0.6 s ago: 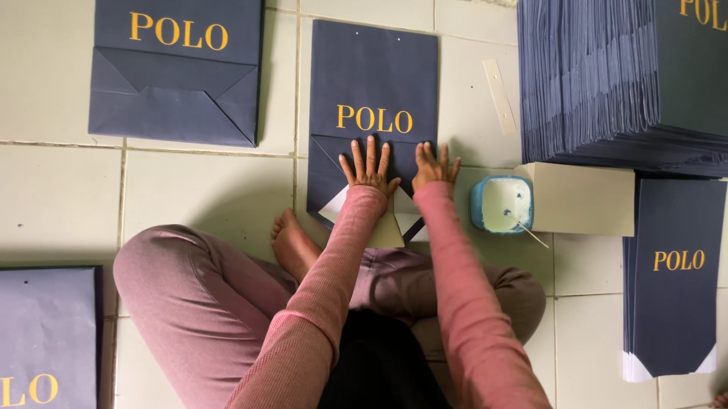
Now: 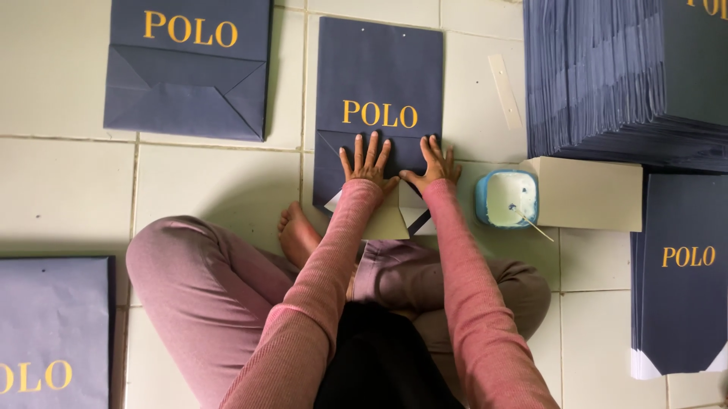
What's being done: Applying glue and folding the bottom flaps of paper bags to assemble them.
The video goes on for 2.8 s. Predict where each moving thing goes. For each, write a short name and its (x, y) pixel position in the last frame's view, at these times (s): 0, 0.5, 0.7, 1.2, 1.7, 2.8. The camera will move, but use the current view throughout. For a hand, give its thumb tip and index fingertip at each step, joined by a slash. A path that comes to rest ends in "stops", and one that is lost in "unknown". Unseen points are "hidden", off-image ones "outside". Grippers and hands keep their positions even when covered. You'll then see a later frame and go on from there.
thin white glue applicator stick: (536, 227) (536, 227) (536, 227) (536, 227) (536, 227) (513, 236)
left hand: (399, 180)/(388, 142) (394, 178)/(386, 142) (355, 165)/(344, 135) (341, 201)/(338, 168) (339, 196)/(325, 159) (345, 205)/(329, 191)
right hand: (401, 174)/(423, 138) (397, 176)/(421, 137) (402, 171)/(420, 140) (407, 152)/(419, 127) (552, 224)/(568, 213) (515, 241)/(512, 234)

